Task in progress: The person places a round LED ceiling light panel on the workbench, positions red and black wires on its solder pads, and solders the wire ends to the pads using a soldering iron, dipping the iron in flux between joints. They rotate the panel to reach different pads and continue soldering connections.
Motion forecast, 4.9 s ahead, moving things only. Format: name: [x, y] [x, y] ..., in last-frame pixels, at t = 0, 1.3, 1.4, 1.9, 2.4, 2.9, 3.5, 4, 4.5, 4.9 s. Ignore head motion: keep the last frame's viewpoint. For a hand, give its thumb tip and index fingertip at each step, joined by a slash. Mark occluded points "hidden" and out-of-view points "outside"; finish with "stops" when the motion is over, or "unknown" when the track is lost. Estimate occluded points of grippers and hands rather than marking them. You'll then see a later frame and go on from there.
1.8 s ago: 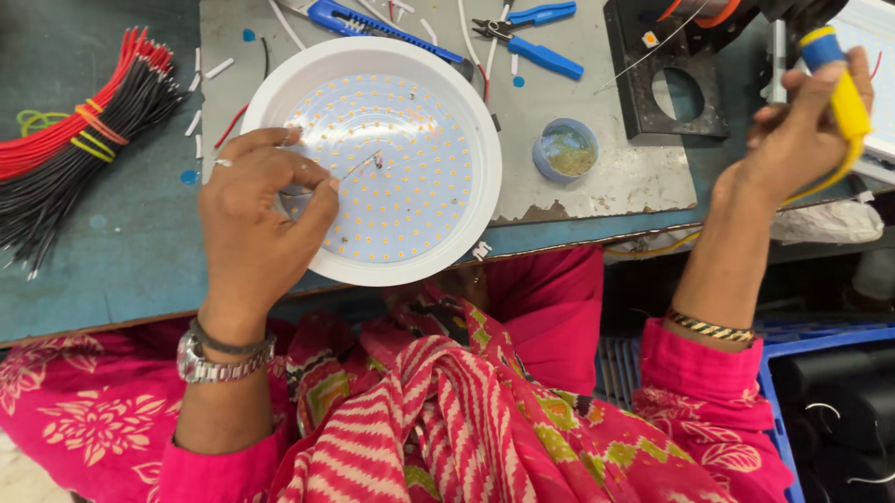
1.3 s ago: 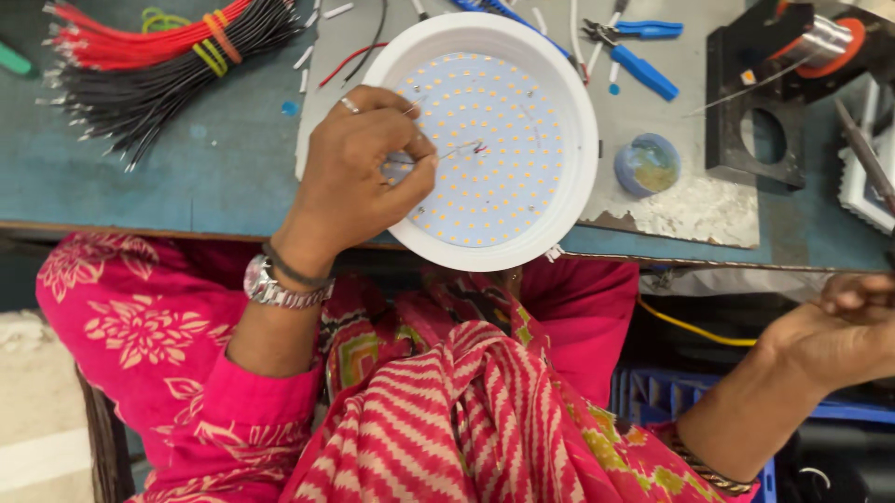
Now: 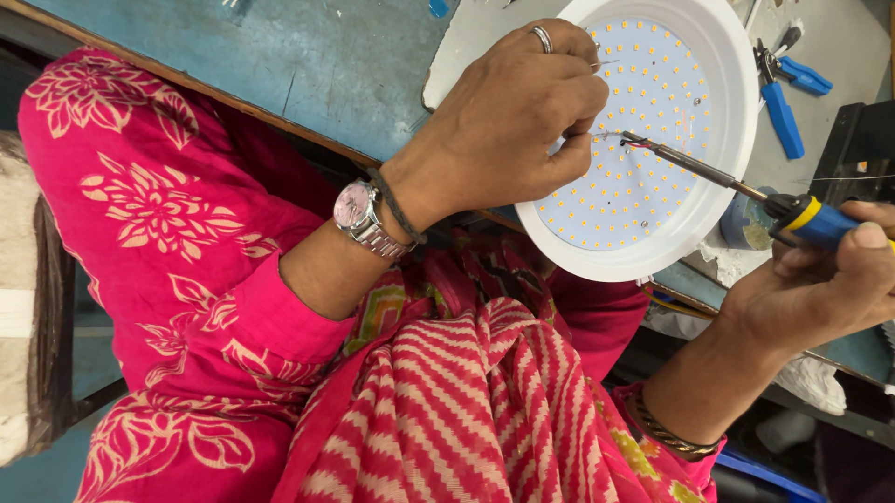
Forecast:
round white LED light panel: [629, 136] [629, 136] [629, 136] [629, 136] [629, 136] [629, 136] [629, 136] [626, 155] stops
yellow and blue soldering iron: [819, 222] [824, 235] [820, 234] [832, 237] [823, 238] [820, 239] [833, 245] [850, 243] [845, 282] [838, 256]
short piece of solder wire: [592, 134] [594, 144] [594, 145] [595, 145] [595, 146] [597, 148] [602, 146] [607, 148] [607, 175] [616, 169]
left hand: [570, 132]/[566, 127] [574, 141]/[562, 134] [575, 143]/[560, 138] [580, 145]/[574, 136] [576, 147]/[569, 138] [579, 147]/[575, 139] [585, 142]/[577, 136] [587, 142]/[573, 140] [591, 164]/[585, 154] [598, 159]/[594, 151]
right hand: [871, 240]/[846, 228] [877, 258]/[853, 243] [876, 257]/[850, 242] [889, 263]/[854, 242] [879, 255]/[857, 239] [874, 256]/[852, 239] [889, 267]/[855, 246] [861, 286]/[875, 256] [891, 306]/[864, 280] [879, 282]/[820, 283]

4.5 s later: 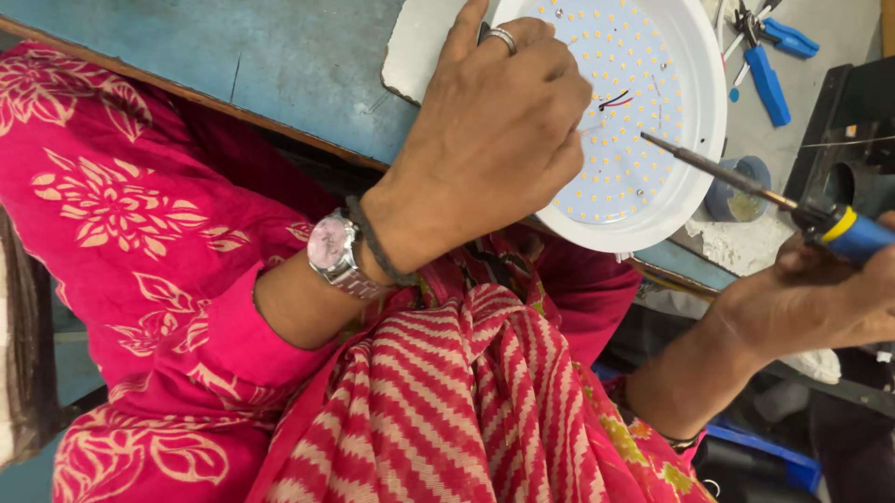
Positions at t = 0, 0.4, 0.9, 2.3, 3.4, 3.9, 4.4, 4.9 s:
yellow and blue soldering iron: [854, 233] [846, 206] [822, 201] [824, 200] [808, 181] [764, 166] [759, 155] [783, 166]
short piece of solder wire: [582, 131] [592, 125] [588, 125] [584, 120] hidden outside hidden hidden
right hand: outside/[876, 230] [893, 230]/[828, 237] [885, 215]/[835, 202] [884, 219]/[837, 203] [797, 235]/[854, 189] [742, 215]/[793, 167] [733, 206]/[777, 153] [744, 219]/[809, 171]

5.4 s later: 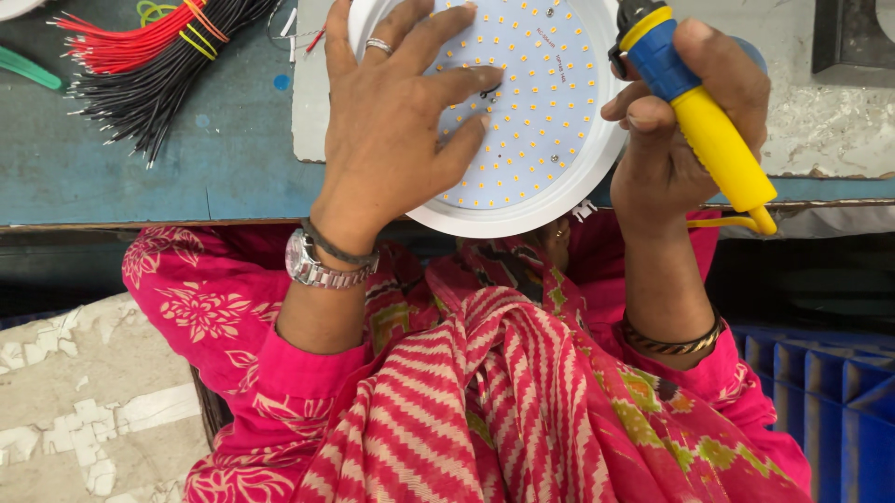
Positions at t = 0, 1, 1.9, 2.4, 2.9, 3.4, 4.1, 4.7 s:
round white LED light panel: [488, 95] [486, 100] [490, 104] [490, 99] [490, 99] [490, 99] [497, 101] [464, 101]
yellow and blue soldering iron: [659, 53] [647, 50] [637, 58] [628, 52] [811, 33] [844, 33] [715, 9] outside
small blue flux cup: [747, 59] [747, 59] [747, 59] [747, 59] [747, 59] [747, 59] [613, 72] [567, 86]
left hand: [472, 122]/[492, 83] [467, 88]/[460, 79] [481, 100]/[491, 89] [490, 111]/[503, 95] [490, 92]/[476, 99] [477, 100]/[467, 106] [475, 98]/[474, 97] [476, 99]/[467, 97]
right hand: [641, 121]/[701, 39] [640, 95]/[665, 51] [622, 101]/[621, 77] [613, 93]/[647, 26] [786, 82]/[806, 46] [689, 131]/[800, 67] [583, 134]/[703, 12] [536, 136]/[591, 34]

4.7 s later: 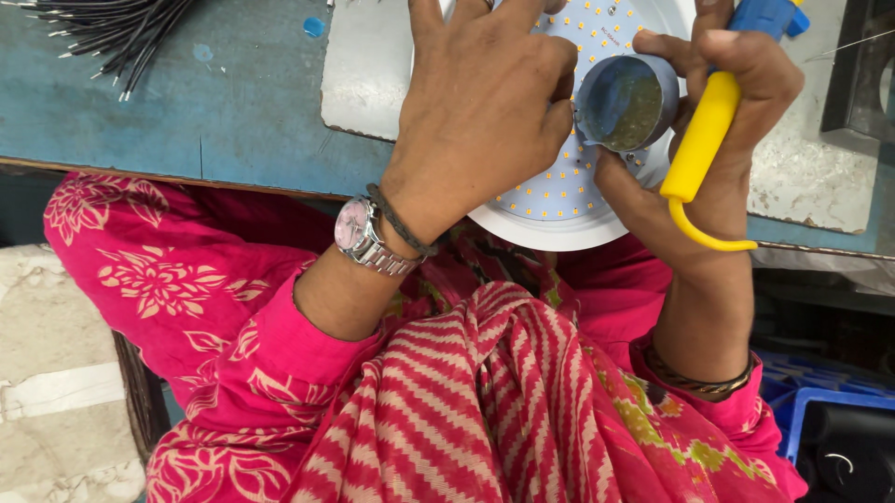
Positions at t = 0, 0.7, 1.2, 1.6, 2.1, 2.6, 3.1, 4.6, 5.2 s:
yellow and blue soldering iron: [759, 20] [747, 36] [746, 39] [765, 38] [770, 35] [785, 19] [770, 28] [819, 33] outside
small blue flux cup: [626, 103] [620, 105] [617, 110] [620, 113] [620, 117] [635, 94] [632, 98] [657, 101] [770, 126]
right hand: [596, 149]/[713, 68] [589, 145]/[688, 88] [590, 147]/[690, 90] [594, 152]/[711, 81] [596, 155]/[725, 81] [599, 146]/[731, 75] [593, 144]/[718, 81] [620, 159]/[775, 97] [718, 164]/[891, 133]

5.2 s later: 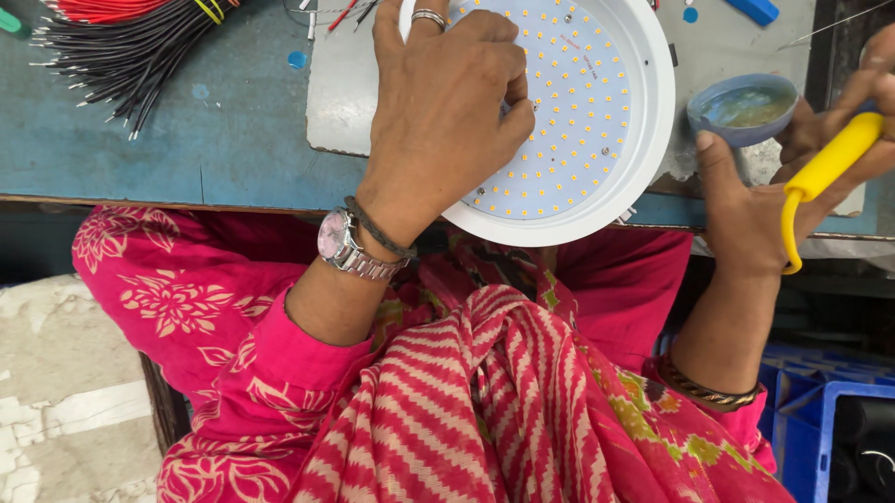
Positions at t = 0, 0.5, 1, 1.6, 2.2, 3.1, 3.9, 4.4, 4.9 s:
yellow and blue soldering iron: [875, 115] [868, 177] [855, 184] [731, 176] [725, 168] [737, 153] [751, 142] [740, 137] [753, 142]
right hand: [703, 152]/[865, 107] [759, 170]/[844, 141] [859, 257]/[813, 219] [765, 178]/[765, 165] [760, 162]/[758, 157] [774, 144]/[773, 143] [794, 129]/[781, 135] [779, 122]/[777, 127] [802, 131]/[788, 133]

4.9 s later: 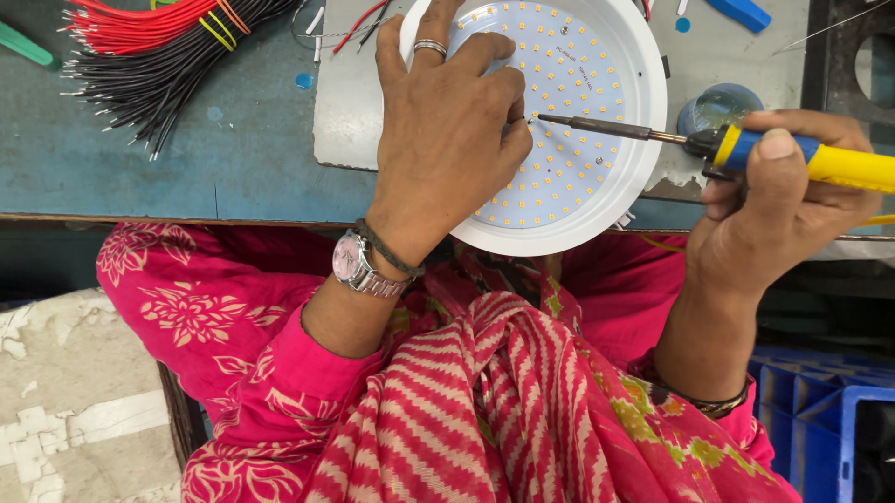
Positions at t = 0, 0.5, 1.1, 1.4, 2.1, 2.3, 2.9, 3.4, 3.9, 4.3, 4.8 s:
yellow and blue soldering iron: [744, 149] outside outside outside outside outside outside [736, 160] [743, 157] [731, 158] [747, 159]
right hand: [791, 138]/[779, 141] outside outside outside outside outside outside/[873, 200] [776, 147]/[765, 151] [781, 145]/[764, 148] [769, 144]/[753, 150] [785, 145]/[771, 148]

